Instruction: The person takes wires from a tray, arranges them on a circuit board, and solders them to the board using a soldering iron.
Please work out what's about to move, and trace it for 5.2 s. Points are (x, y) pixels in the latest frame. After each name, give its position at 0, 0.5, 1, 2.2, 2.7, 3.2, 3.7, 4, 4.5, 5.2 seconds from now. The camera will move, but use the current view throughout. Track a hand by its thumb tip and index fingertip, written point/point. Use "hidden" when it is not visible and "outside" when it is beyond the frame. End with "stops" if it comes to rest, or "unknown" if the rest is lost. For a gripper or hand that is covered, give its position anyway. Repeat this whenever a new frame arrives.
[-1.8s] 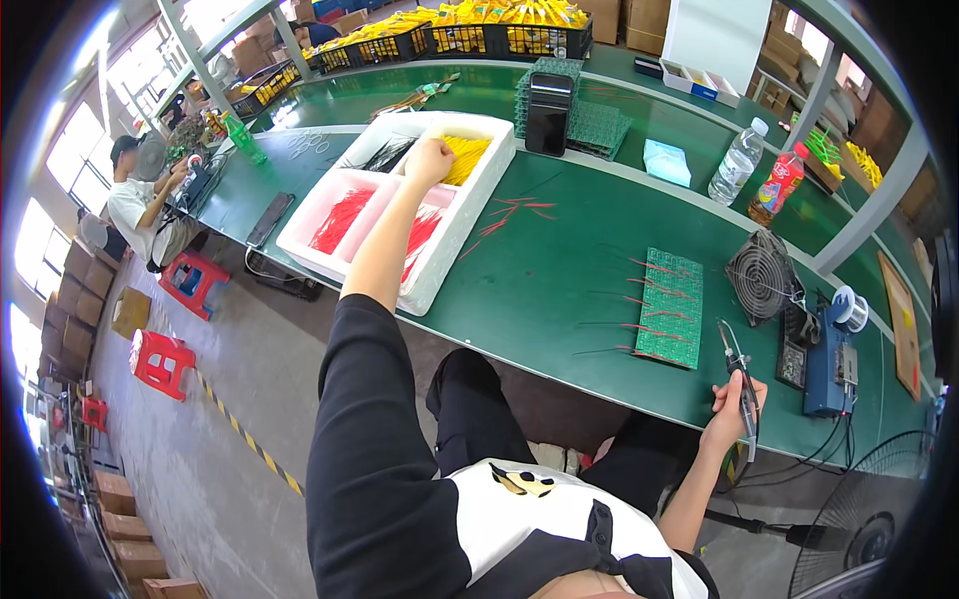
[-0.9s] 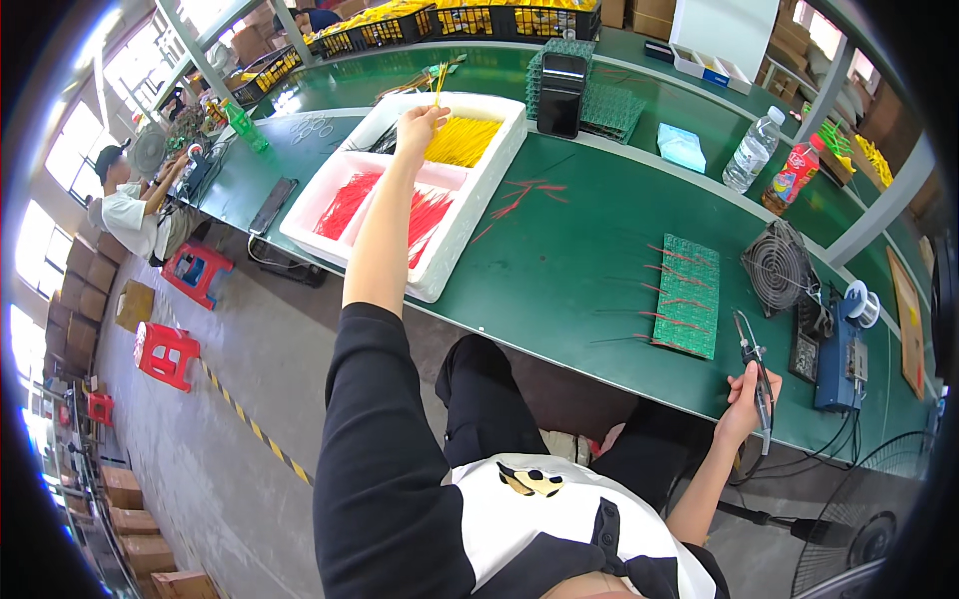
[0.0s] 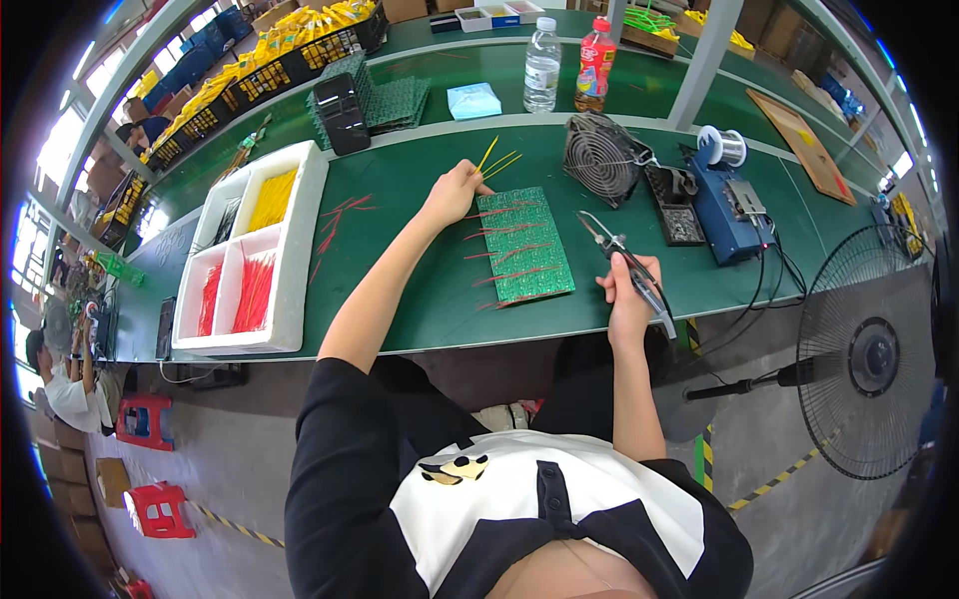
soldering iron: (632, 270) (636, 259) (618, 241) (578, 255) (581, 252) (579, 256) (580, 254) (581, 254) (601, 250) (636, 272)
bunch of yellow wires: (491, 163) (453, 198) (463, 210) (469, 215) (468, 214) (468, 214) (469, 214) (468, 214) (470, 212) (418, 193)
left hand: (479, 174)/(475, 181) (451, 219)/(445, 221) (464, 229)/(457, 226) (468, 233)/(461, 233) (467, 233)/(460, 232) (469, 233)/(462, 230) (468, 232)/(463, 229) (468, 232)/(462, 230) (468, 232)/(461, 229) (415, 211)/(416, 221)
right hand: (619, 255)/(623, 263) (620, 246)/(629, 252) (601, 229)/(610, 234) (561, 248)/(573, 256) (567, 246)/(579, 253) (560, 250)/(574, 256) (563, 250)/(577, 256) (565, 249)/(579, 256) (588, 241)/(599, 248) (627, 261)/(635, 270)

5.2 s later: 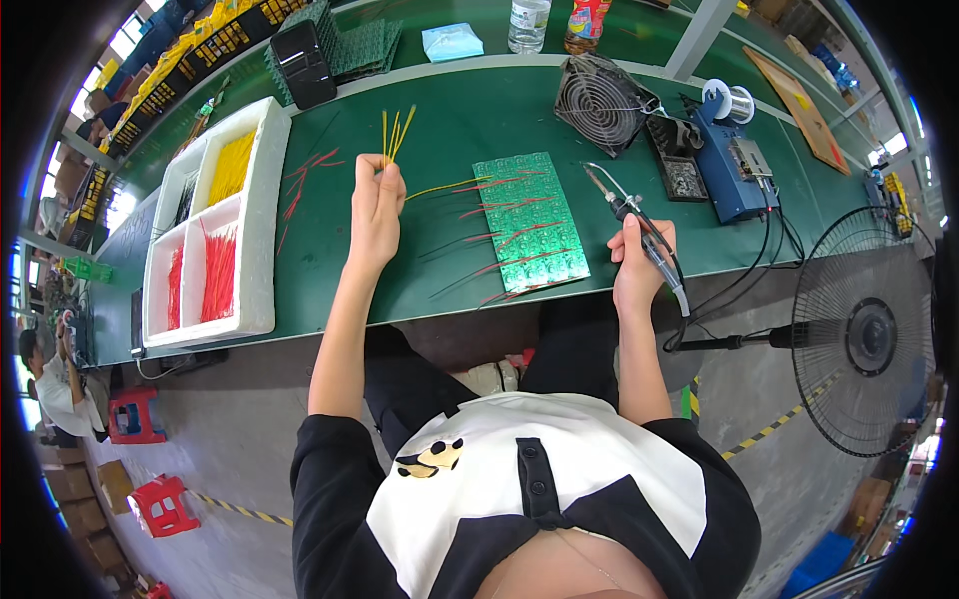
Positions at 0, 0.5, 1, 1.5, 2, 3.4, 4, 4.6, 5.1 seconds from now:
soldering iron: (640, 229) (633, 227) (591, 233) (590, 236) (587, 236) (636, 229) (644, 238) (613, 253) (594, 263)
bunch of yellow wires: (394, 142) (448, 187) (462, 203) (468, 215) (468, 219) (459, 209) (427, 200) (479, 221) (482, 221)
left hand: (391, 164)/(393, 174) (443, 204)/(443, 197) (452, 214)/(453, 206) (449, 223)/(460, 202) (452, 224)/(460, 204) (443, 216)/(449, 199) (426, 222)/(427, 220) (468, 236)/(466, 227) (469, 239)/(468, 228)
right hand: (631, 216)/(638, 226) (623, 218)/(631, 224) (575, 225)/(587, 232) (573, 230)/(585, 236) (568, 233)/(582, 237) (632, 220)/(636, 228) (635, 228)/(643, 236) (601, 249)/(611, 251) (582, 256)/(595, 263)

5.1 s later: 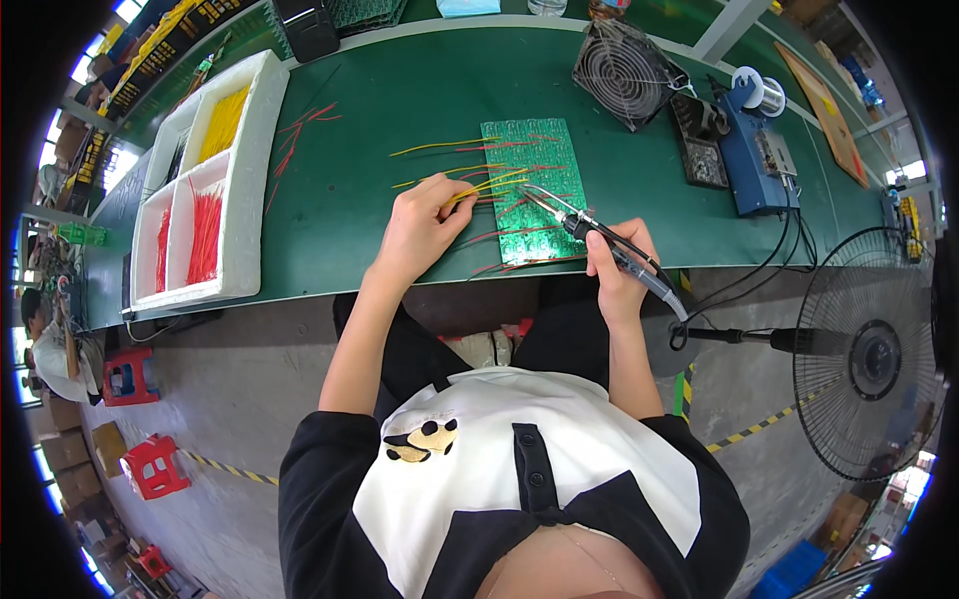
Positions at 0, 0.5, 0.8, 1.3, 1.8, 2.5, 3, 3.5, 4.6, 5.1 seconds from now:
soldering iron: (602, 241) (601, 243) (599, 243) (597, 248) (652, 229) (610, 240) (598, 243) (599, 243) (614, 239) (676, 227)
bunch of yellow wires: (484, 186) (484, 187) (484, 188) (484, 189) (484, 189) (482, 189) (482, 188) (483, 189) (483, 188) (477, 164)
right hand: (591, 232)/(604, 241) (588, 235)/(602, 244) (586, 236)/(598, 243) (583, 240)/(596, 246) (646, 223)/(653, 231) (599, 235)/(612, 244) (586, 233)/(599, 246) (590, 232)/(603, 246) (603, 228)/(613, 240) (677, 217)/(678, 231)

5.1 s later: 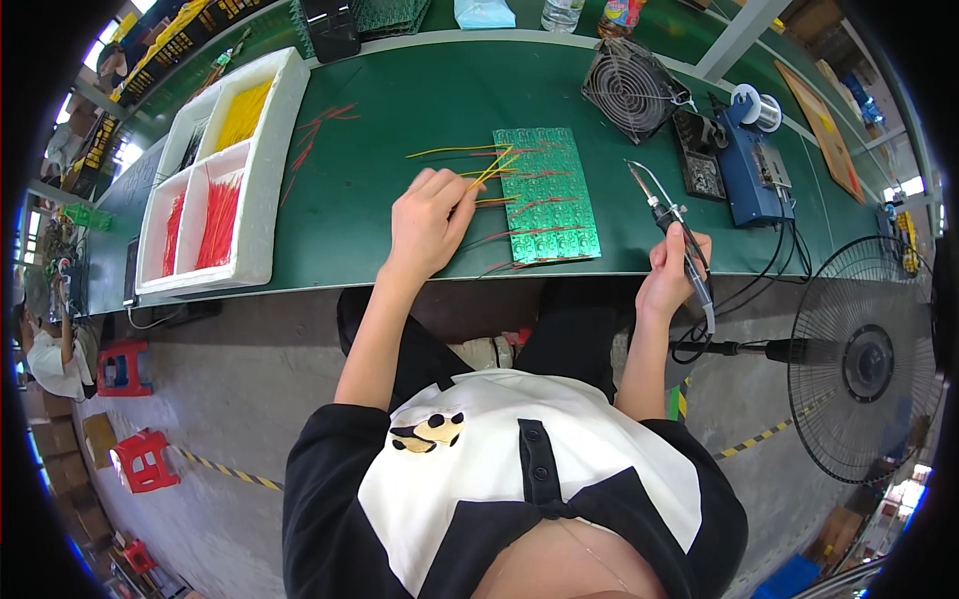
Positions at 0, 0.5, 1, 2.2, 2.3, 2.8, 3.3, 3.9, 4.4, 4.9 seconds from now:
soldering iron: (676, 234) (671, 222) (669, 222) (607, 245) (607, 245) (606, 247) (608, 245) (605, 245) (626, 239) (671, 224)
green circuit board: (545, 195) (540, 183) (537, 171) stops
bunch of yellow wires: (491, 168) (574, 273) (508, 189) (481, 183) (481, 183) (482, 182) (481, 182) (481, 182) (482, 184) (580, 280)
left hand: (475, 196)/(474, 191) (529, 275)/(556, 253) (484, 220)/(482, 207) (469, 204)/(468, 197) (471, 204)/(470, 197) (470, 205)/(469, 196) (471, 204)/(469, 195) (471, 203)/(468, 196) (470, 202)/(467, 195) (537, 266)/(548, 250)
right hand: (677, 224)/(678, 238) (660, 214)/(669, 220) (659, 212)/(667, 220) (598, 236)/(608, 247) (599, 234)/(611, 247) (595, 236)/(604, 246) (597, 234)/(605, 246) (595, 234)/(604, 245) (624, 229)/(631, 239) (663, 214)/(670, 223)

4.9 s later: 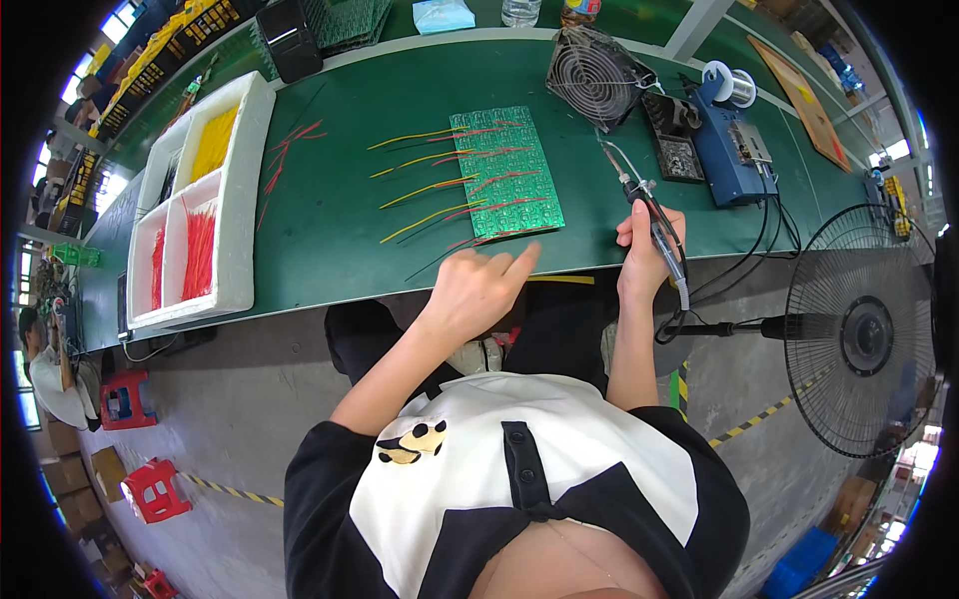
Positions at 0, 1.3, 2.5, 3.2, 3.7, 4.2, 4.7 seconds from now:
soldering iron: (649, 213) (572, 232) hidden (571, 234) (598, 222) (681, 227) (691, 221)
green circuit board: (505, 171) (491, 144) (491, 144) (491, 144) (491, 144) (491, 148) (489, 195)
bunch of yellow wires: (559, 279) (452, 199) (454, 199) (454, 199) (408, 212) stops
left hand: (514, 268)/(524, 251) (431, 211)/(436, 198) (434, 211)/(440, 198) (431, 212)/(439, 198) (425, 200)/(427, 178) (514, 137)/(490, 89) (473, 142)/(438, 79)
right hand: (639, 203)/(648, 212) (563, 219)/(573, 229) unknown

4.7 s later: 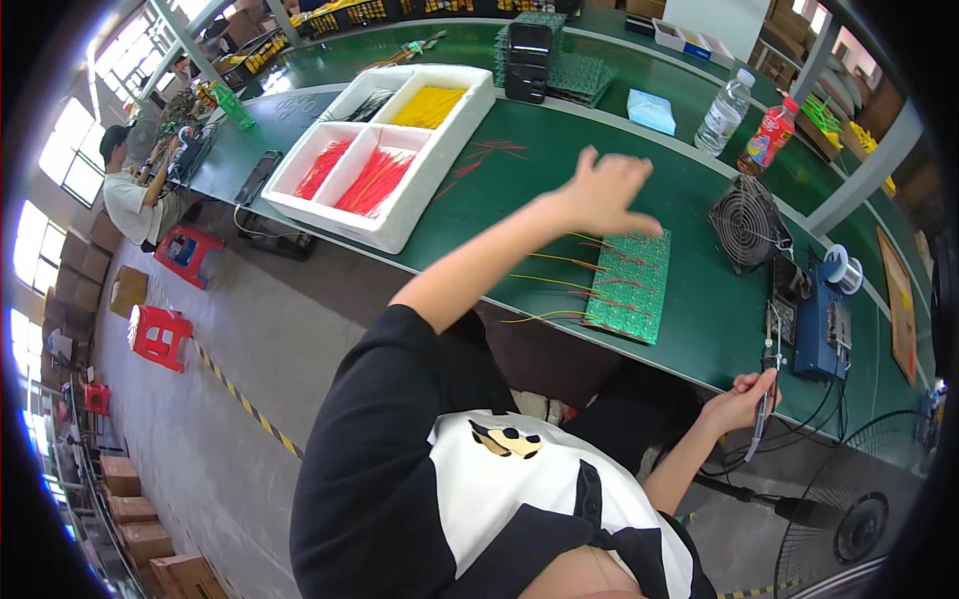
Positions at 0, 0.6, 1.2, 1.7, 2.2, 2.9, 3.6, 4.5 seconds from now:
soldering iron: (769, 371) (753, 366) (748, 357) (749, 359) (749, 356) (750, 358) (751, 360) (720, 288)
bunch of red wires: hidden hidden (379, 170) (390, 171) (375, 136) (374, 136) (367, 127) (577, 190)
left hand: (638, 230)/(632, 165) (404, 108)/(397, 106) (386, 178)/(380, 176) (393, 182)/(385, 180) (371, 148)/(375, 147) (369, 149)/(370, 150) (364, 132)/(369, 135) (578, 208)/(580, 204)
right hand: (773, 370)/(765, 379) (756, 358)/(752, 363) (750, 350)/(748, 357) (750, 352)/(748, 359) (750, 348)/(747, 356) (750, 347)/(747, 356) (752, 352)/(750, 358) (711, 273)/(715, 280)

